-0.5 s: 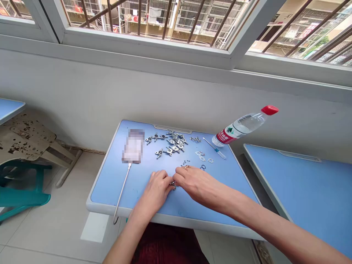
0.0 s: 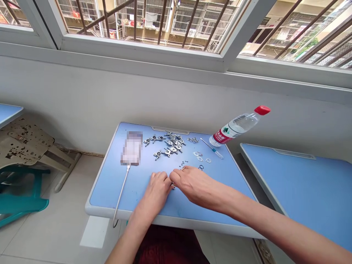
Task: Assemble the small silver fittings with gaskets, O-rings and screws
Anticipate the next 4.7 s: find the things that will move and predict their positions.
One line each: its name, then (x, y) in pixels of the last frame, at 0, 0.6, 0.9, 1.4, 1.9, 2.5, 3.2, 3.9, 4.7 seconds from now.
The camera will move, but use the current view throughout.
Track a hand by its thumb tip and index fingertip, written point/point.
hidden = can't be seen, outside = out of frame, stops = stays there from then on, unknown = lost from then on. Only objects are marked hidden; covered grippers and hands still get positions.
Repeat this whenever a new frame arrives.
thin metal screwdriver: hidden hidden hidden hidden hidden (174, 176) (174, 173) (179, 172) (186, 183)
left hand: (172, 184)/(173, 184) (170, 183)/(171, 188) (169, 182)/(172, 189) (171, 184)/(173, 185) (169, 183)/(172, 188) (165, 180)/(173, 176) (165, 179)/(174, 175) (165, 184)/(171, 177) (170, 187)/(175, 183)
right hand: (184, 180)/(180, 186) (187, 180)/(182, 190) (173, 180)/(180, 188) (173, 175)/(184, 184) (182, 180)/(180, 189) (177, 169)/(180, 174) (178, 168)/(180, 173) (187, 172)/(181, 174) (196, 184)/(189, 187)

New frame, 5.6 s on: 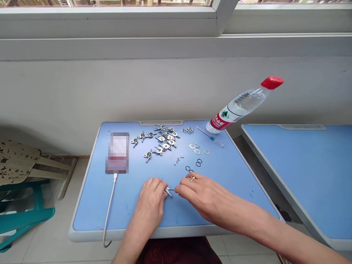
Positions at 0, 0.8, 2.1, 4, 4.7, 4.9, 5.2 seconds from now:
right hand: (198, 189)/(183, 198) (175, 186)/(181, 198) (179, 188)/(174, 185) (179, 188)/(179, 187) (178, 186)/(185, 188) (180, 187)/(177, 185) (177, 185)/(170, 188)

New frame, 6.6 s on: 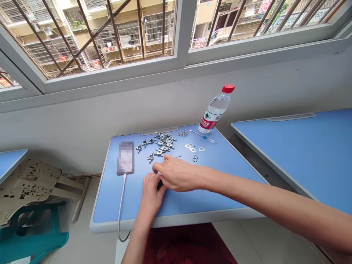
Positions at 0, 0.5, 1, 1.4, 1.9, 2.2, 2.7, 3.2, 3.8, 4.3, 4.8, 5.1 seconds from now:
left hand: (166, 183)/(168, 183) (167, 184)/(169, 182) (167, 184)/(170, 182) (167, 183)/(170, 182) (166, 183)/(167, 182) (164, 186)/(162, 174) (165, 185)/(167, 178) (166, 185)/(169, 184) (163, 187)/(172, 188) (164, 187)/(171, 189) (163, 188)/(167, 186) (163, 188)/(167, 179)
right hand: (164, 176)/(163, 179) (170, 169)/(173, 177) (173, 173)/(177, 179) (177, 175)/(175, 178) (173, 175)/(174, 178) (177, 175)/(175, 179) (183, 175)/(177, 180) (181, 174)/(177, 182) (184, 175)/(178, 182) (177, 180)/(172, 184) (162, 175)/(172, 179) (171, 177)/(172, 183)

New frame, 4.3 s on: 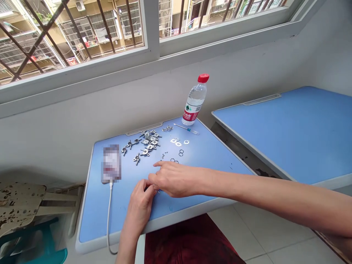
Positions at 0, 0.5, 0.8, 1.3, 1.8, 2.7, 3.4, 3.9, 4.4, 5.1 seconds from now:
left hand: (151, 190)/(159, 190) (151, 191)/(155, 188) (151, 191)/(154, 181) (151, 191)/(154, 179) (153, 192)/(154, 182) (152, 192)/(152, 187) (152, 192)/(153, 184) (152, 193)/(153, 185) (151, 189)/(154, 184) (152, 192)/(154, 182)
right hand: (163, 181)/(159, 186) (147, 179)/(159, 181) (156, 180)/(158, 185) (162, 181)/(158, 181) (155, 181)/(156, 184) (159, 182)/(152, 191) (155, 182)/(150, 191) (160, 181)/(151, 192) (156, 186)/(155, 194) (160, 188)/(153, 191)

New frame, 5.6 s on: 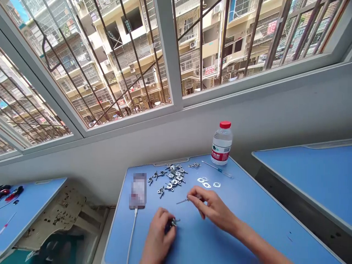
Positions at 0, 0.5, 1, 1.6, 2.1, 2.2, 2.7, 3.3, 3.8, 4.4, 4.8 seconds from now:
silver valve fitting: (173, 222) (163, 177) hidden hidden hidden hidden hidden hidden hidden hidden hidden
thin metal screwdriver: (183, 201) (201, 180) (206, 178) hidden hidden hidden hidden hidden hidden hidden hidden
silver valve fitting body: hidden hidden (165, 202) (190, 222) (190, 221) (190, 221) (190, 221) (189, 221) (189, 222) (188, 218) (188, 218)
left hand: (170, 225)/(177, 221) (164, 178)/(166, 175) (165, 204)/(170, 202) (188, 214)/(191, 212) (174, 205)/(179, 202) (173, 205)/(178, 202) (173, 206)/(179, 204) (183, 225)/(192, 215) (185, 221)/(192, 221) (176, 220)/(188, 215) (177, 219)/(187, 214)
right hand: (188, 194)/(192, 203) (208, 177)/(209, 185) (213, 174)/(214, 181) (219, 170)/(220, 176) (209, 178)/(205, 180) (206, 170)/(201, 169) (191, 171)/(192, 169) (200, 216)/(203, 226) (193, 226)/(195, 234) (213, 197)/(209, 197) (213, 192)/(209, 197)

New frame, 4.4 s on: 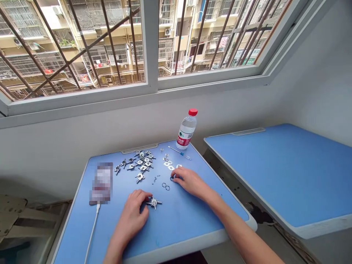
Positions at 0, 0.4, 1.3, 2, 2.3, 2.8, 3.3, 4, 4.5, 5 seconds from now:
black rubber O-ring: (173, 176) (173, 177) (156, 204) hidden hidden hidden hidden hidden hidden hidden
flat silver gasket plate: (179, 166) (179, 166) (179, 166) (179, 166) (179, 165) (179, 167) (153, 194) (154, 202) (155, 204) (154, 200)
left hand: (142, 208)/(153, 200) (143, 206)/(152, 199) (146, 207)/(156, 200) (145, 205)/(154, 199) (145, 202)/(152, 198) (145, 201)/(153, 199) (149, 199)/(153, 195) (148, 202)/(155, 188) (147, 201)/(157, 199) (144, 207)/(156, 197)
right hand: (175, 179)/(172, 179) (175, 175)/(172, 179) (160, 207)/(158, 215) (174, 179)/(170, 181) (181, 163)/(177, 165) (180, 168)/(180, 167) (156, 195)/(154, 198) (159, 200)/(158, 208) (160, 207)/(158, 213) (157, 197)/(156, 203)

